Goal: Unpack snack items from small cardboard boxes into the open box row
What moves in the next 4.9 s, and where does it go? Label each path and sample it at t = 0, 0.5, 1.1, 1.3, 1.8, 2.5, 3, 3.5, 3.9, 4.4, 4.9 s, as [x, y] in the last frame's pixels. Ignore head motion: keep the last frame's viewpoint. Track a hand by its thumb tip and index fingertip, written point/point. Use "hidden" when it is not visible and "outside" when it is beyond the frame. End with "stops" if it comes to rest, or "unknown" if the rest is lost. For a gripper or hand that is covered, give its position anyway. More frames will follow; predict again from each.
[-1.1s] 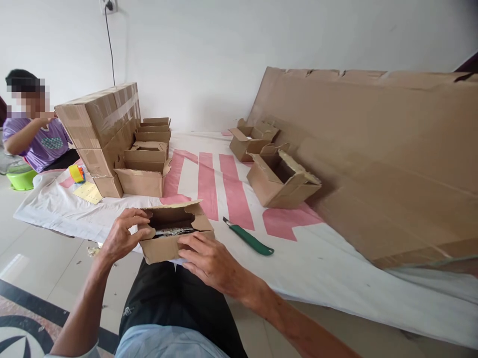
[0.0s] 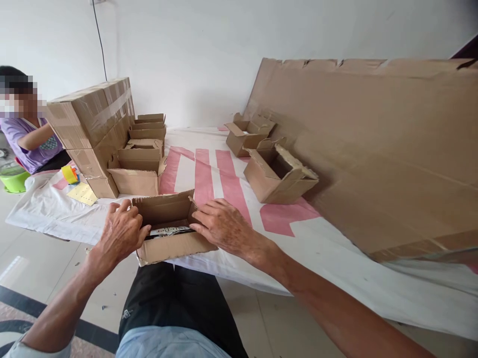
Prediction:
small cardboard box with tabbed flaps: [169, 233] [170, 228] [170, 217] [170, 218] [167, 218] [168, 226] [173, 230] [174, 229] [173, 230] [172, 234] [172, 234]
white Super Meal snack packets: [169, 232] [169, 232] [169, 232] [169, 232] [168, 233] [166, 223] [167, 218] [170, 211] [170, 206] [165, 198] [164, 194]
left hand: [151, 224]/[140, 234] [151, 248]/[142, 211] [154, 252]/[145, 204] [155, 251]/[145, 204] [155, 250]/[143, 203] [153, 250]/[142, 203] [151, 242]/[143, 203] [153, 242]/[140, 199] [147, 232]/[139, 202] [150, 213]/[145, 197] [150, 215]/[147, 201]
right hand: [191, 223]/[197, 226] [202, 223]/[197, 217] [203, 220]/[199, 205] [203, 220]/[196, 216] [189, 228]/[189, 230] [177, 213]/[185, 221] [176, 207]/[183, 214] [178, 196]/[189, 202] [180, 191]/[192, 197] [174, 175]/[191, 183] [172, 168]/[187, 177]

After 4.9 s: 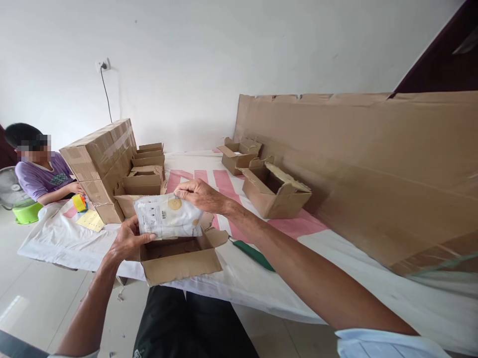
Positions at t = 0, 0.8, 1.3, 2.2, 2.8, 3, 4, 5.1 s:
white Super Meal snack packets: [168, 217] [155, 201] [167, 204] [155, 189] [157, 196] [158, 198] [157, 195] [200, 200]
left hand: [157, 236]/[153, 224] [155, 219]/[151, 212] [150, 216]/[145, 204] [152, 207]/[146, 205] [153, 211]/[149, 208] [154, 212]/[149, 210] [153, 210]/[149, 205] [151, 216]/[151, 215]
right hand: [173, 193]/[187, 200] [156, 215]/[161, 192] [178, 205]/[179, 210] [166, 194]/[169, 193] [166, 198]/[170, 199] [166, 200]/[170, 200] [164, 199]/[169, 196] unknown

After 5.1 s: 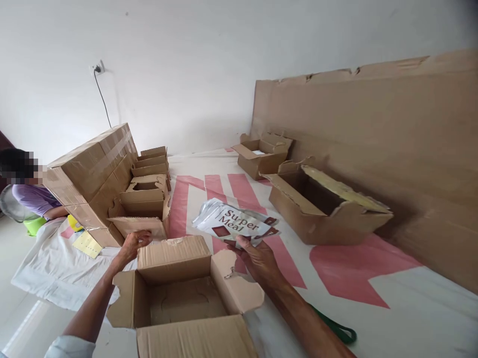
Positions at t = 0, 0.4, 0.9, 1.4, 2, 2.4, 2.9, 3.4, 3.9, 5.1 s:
white Super Meal snack packets: [212, 227] [232, 228] [225, 231] [223, 232] [222, 234] [214, 230] [209, 229] [207, 233] [163, 212] [150, 205]
small open cardboard box: [141, 213] [144, 210] [147, 201] [150, 194] [150, 191] [148, 186] stops
small open cardboard box: [148, 185] [148, 185] [148, 185] [152, 171] [154, 167] stops
left hand: [151, 241]/[153, 238] [153, 233]/[154, 233] [158, 223]/[158, 222] [160, 212]/[160, 211] [159, 209]/[159, 207] [156, 208]/[154, 204] [156, 212]/[156, 201] [189, 232]/[194, 231] [155, 213]/[152, 215] [143, 204]/[140, 197]

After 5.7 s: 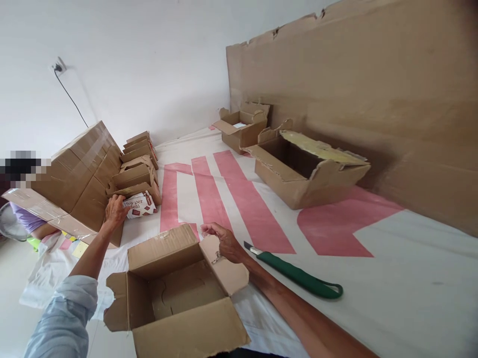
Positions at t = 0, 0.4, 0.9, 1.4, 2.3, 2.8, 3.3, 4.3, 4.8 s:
small cardboard box with tabbed flaps: [176, 290] [176, 290] [176, 290] [176, 290] [182, 279] [184, 271] [161, 242] [130, 218] [129, 217]
green utility knife: [294, 273] [294, 273] [294, 273] [294, 273] [294, 273] [294, 273] [294, 273] [294, 273] [275, 262]
left hand: [128, 206]/[126, 199] [136, 212]/[139, 204] [137, 212]/[139, 204] [138, 228]/[139, 219] [170, 313]/[172, 314] [184, 307]/[179, 300] [155, 264]/[155, 262] [131, 243]/[128, 223] [141, 232]/[146, 239]

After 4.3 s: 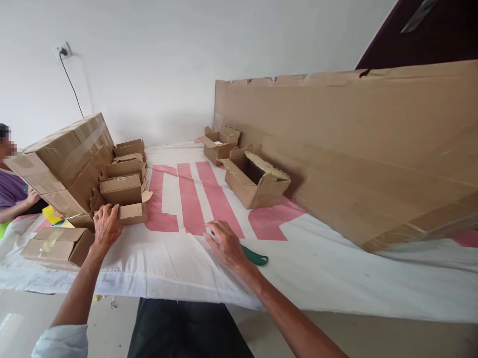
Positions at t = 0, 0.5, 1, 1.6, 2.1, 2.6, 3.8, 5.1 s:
small cardboard box with tabbed flaps: [122, 203] [121, 203] [126, 192] [127, 186] [127, 184] [126, 182] [127, 183] [125, 193]
small open cardboard box: [123, 173] [123, 172] [127, 166] [127, 160] stops
small open cardboard box: [128, 159] [128, 160] [131, 155] [132, 151] [133, 148] [133, 148] [133, 148] hidden
small taped cardboard box: [58, 248] [58, 248] [58, 248] [58, 248] [58, 248] [58, 248] [58, 248] [71, 251]
green utility knife: [245, 253] [234, 245] [236, 245] [238, 245] [237, 244] [235, 240] [235, 241] [237, 248]
left hand: [120, 225]/[120, 207] [130, 217]/[132, 225] [133, 204]/[132, 211] [134, 197]/[132, 202] unknown
right hand: [205, 232]/[202, 228] [233, 248]/[234, 244] [235, 247]/[236, 243] [236, 248]/[237, 243] [235, 245]/[236, 243] [235, 243]/[234, 241] [233, 243]/[234, 242] [237, 251]/[240, 251]

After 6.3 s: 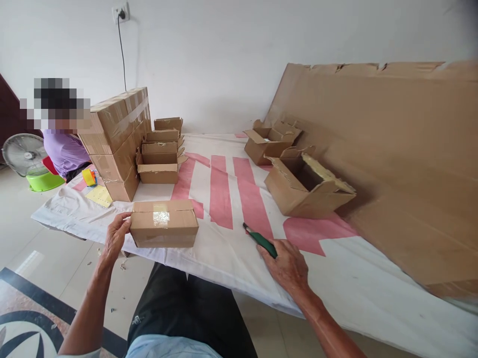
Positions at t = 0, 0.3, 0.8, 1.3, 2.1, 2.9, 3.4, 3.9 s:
small taped cardboard box: [164, 224] [164, 224] [165, 225] [167, 225] [169, 227] [168, 226] [171, 226] [174, 228]
green utility knife: [263, 243] [263, 243] [269, 251] [269, 251] [269, 251] [269, 251] [264, 244] [233, 215]
left hand: [132, 218]/[133, 215] [134, 217]/[133, 217] [132, 221]/[134, 216] [135, 221]/[136, 216] [138, 222]/[138, 221] [140, 219]/[143, 217] [141, 218]/[141, 219] [143, 225]/[144, 222]
right hand: [260, 245]/[263, 245] [259, 246]/[263, 246] [224, 231]/[223, 222] [198, 225]/[193, 215] [200, 224]/[195, 216] [199, 225]/[194, 215] [266, 249]/[268, 248] [238, 217]/[237, 224]

